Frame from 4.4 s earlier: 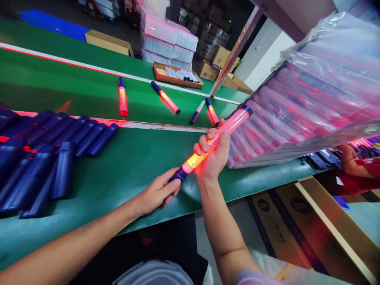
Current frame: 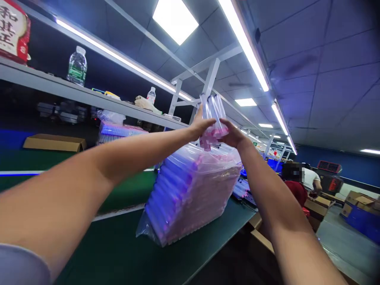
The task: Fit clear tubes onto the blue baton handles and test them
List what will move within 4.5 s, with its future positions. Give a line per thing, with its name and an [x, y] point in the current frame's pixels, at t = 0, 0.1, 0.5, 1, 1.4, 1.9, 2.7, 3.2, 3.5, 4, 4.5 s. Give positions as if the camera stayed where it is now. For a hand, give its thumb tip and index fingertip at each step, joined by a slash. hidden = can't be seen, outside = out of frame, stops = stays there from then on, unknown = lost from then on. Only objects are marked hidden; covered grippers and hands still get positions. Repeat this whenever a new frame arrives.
bundle of clear tubes: [213, 120] [209, 110] [72, 273] outside outside stops
clear tube with blue cap: hidden hidden hidden hidden [90, 281] [92, 261] [96, 222] [45, 219] [64, 217] outside [19, 234]
blue baton handle: hidden hidden hidden hidden hidden [15, 276] outside outside outside outside outside
blue baton handle: hidden hidden hidden hidden hidden hidden [1, 236] [1, 236] [17, 229] [35, 221] outside
right hand: [219, 120]/[211, 125] [216, 115]/[208, 115] [118, 253]/[121, 242] [140, 252]/[143, 243] [84, 266]/[104, 248] [91, 242]/[100, 236] [107, 216]/[105, 213] [53, 227]/[60, 219] [72, 224]/[78, 219] [61, 270]/[39, 278] [3, 255]/[8, 242]

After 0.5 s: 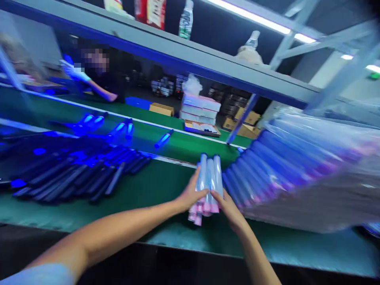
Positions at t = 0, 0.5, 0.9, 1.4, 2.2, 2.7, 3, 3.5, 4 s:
bundle of clear tubes: [207, 187] [186, 189] [168, 175] stops
clear tube with blue cap: hidden hidden [187, 190] [190, 181] [195, 160] [164, 146] [171, 149] [167, 177] [162, 149]
blue baton handle: hidden hidden hidden [157, 168] [165, 198] [150, 171] [151, 173] [159, 190] [142, 181]
blue baton handle: hidden hidden hidden hidden [154, 147] [154, 147] [157, 147] [160, 146] [123, 160]
left hand: [208, 188]/[199, 164] [203, 192]/[200, 176] [167, 173]/[172, 166] [156, 171]/[160, 162] [171, 190]/[176, 184] [151, 170]/[152, 166] [148, 174]/[148, 171] [165, 144]/[163, 141] [128, 152]/[131, 158]
right hand: [210, 187]/[207, 180] [215, 193]/[216, 188] [184, 181]/[192, 177] [189, 170]/[192, 169] [201, 159]/[198, 156] [168, 153]/[169, 149] [175, 155]/[176, 153] [178, 177]/[170, 176] [158, 157]/[158, 152]

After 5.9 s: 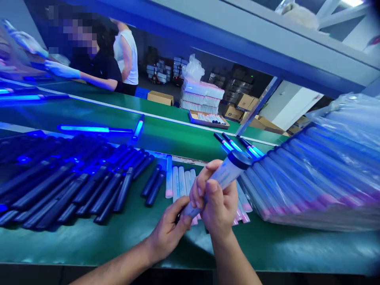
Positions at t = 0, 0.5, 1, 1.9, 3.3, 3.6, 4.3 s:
clear tube with blue cap: [217, 182] [204, 158] [179, 138] [208, 143] hidden hidden hidden
blue baton handle: [156, 188] [156, 188] [160, 177] [192, 197] [168, 213] [172, 214] [159, 149]
blue baton handle: [180, 218] [179, 206] [181, 151] [201, 155] hidden hidden hidden
clear tube with blue cap: hidden hidden hidden [230, 166] hidden [189, 169] [170, 137]
blue baton handle: [151, 180] [151, 180] [151, 180] [151, 180] [151, 180] [151, 180] [166, 175]
left hand: [188, 218]/[196, 204] [189, 176]/[192, 181] [160, 195]/[161, 182] [198, 197]/[202, 195] [176, 212]/[182, 208] [181, 209]/[183, 211] [170, 178]/[169, 169]
right hand: [210, 180]/[211, 169] [201, 163]/[206, 151] [165, 164]/[169, 157] [240, 158]/[233, 155] unknown

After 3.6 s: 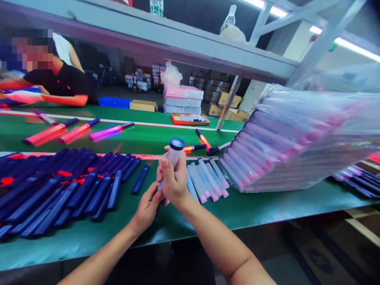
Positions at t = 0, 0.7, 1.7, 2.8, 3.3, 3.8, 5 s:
blue baton handle: [158, 198] [143, 151] hidden hidden hidden hidden hidden
clear tube with blue cap: [170, 162] [152, 139] hidden hidden hidden hidden hidden
blue baton handle: [141, 179] [153, 173] [171, 192] [162, 202] [161, 201] hidden [143, 144]
clear tube with blue cap: hidden [211, 158] [194, 150] [156, 156] [164, 155] [173, 160] [147, 131]
left hand: [163, 190]/[167, 194] [156, 174]/[156, 167] [177, 184]/[183, 181] [176, 198]/[172, 204] [172, 200]/[175, 197] unknown
right hand: [169, 157]/[167, 146] [208, 154]/[207, 152] [196, 146]/[194, 144] [169, 154]/[165, 150] [171, 155]/[168, 150] [179, 173]/[174, 166] [174, 172]/[179, 174]

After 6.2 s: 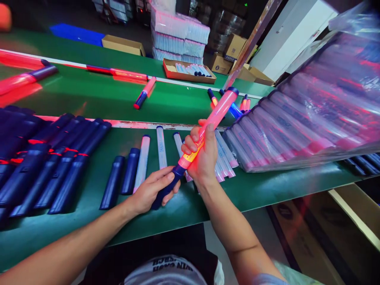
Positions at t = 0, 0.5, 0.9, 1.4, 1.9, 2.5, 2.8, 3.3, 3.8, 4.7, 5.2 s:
clear tube with blue cap: [208, 128] [200, 126] [198, 148] [200, 173] [192, 150] [148, 86] [148, 86] [148, 86] [148, 86] hidden hidden
blue baton handle: [168, 186] [164, 184] [160, 189] [159, 198] [163, 184] [152, 109] [152, 109] [152, 109] [152, 109] hidden hidden
clear tube with blue cap: [161, 148] [161, 148] [161, 148] [161, 148] [161, 148] [166, 154] [192, 128] [211, 132] [209, 128] [203, 135] [203, 132]
blue baton handle: [131, 170] [131, 170] [131, 170] [131, 170] [131, 170] [128, 173] [126, 174] [173, 181] [170, 187] [172, 184] [174, 177]
left hand: [176, 173]/[180, 181] [170, 181]/[178, 179] [171, 194]/[185, 183] [168, 210]/[178, 191] [171, 184]/[178, 184] [132, 162]/[132, 148] [131, 164]/[128, 149] [184, 177]/[187, 162] [179, 174]/[185, 174] [185, 178]/[181, 183] [187, 178]/[179, 183]
right hand: [212, 123]/[200, 124] [213, 121]/[197, 118] [202, 132]/[193, 108] [201, 161]/[199, 132] [193, 130]/[191, 110] [164, 154]/[166, 137] [191, 124]/[185, 118] [215, 124]/[208, 124] [204, 124]/[200, 127] [194, 128]/[196, 134] [192, 130]/[194, 134]

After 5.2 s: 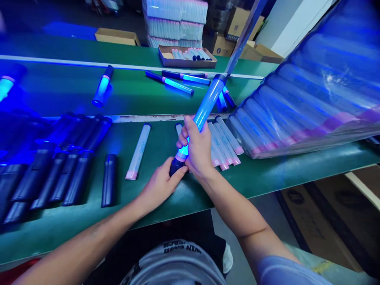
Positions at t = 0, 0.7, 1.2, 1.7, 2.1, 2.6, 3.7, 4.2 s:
clear tube with blue cap: [201, 117] [203, 120] [222, 118] hidden [143, 46] [204, 69] stops
blue baton handle: [176, 168] [169, 186] [173, 171] [159, 175] [165, 118] [175, 102] [175, 102] hidden
clear tube with blue cap: hidden hidden hidden hidden [182, 155] [182, 146] [214, 111] hidden
blue baton handle: hidden hidden hidden hidden hidden [101, 95] [177, 171] [176, 161]
left hand: [188, 168]/[180, 173] [186, 170]/[181, 178] [187, 175]/[181, 167] [159, 181]/[169, 174] [144, 85]/[150, 88] [111, 94]/[107, 90] [183, 158]/[186, 168] [183, 159]/[190, 148]
right hand: [188, 116]/[191, 121] [191, 116]/[196, 126] [227, 102]/[210, 101] [111, 134]/[121, 122] [176, 129]/[178, 118] [175, 134]/[178, 134] [214, 102]/[208, 103] [204, 96]/[192, 82]

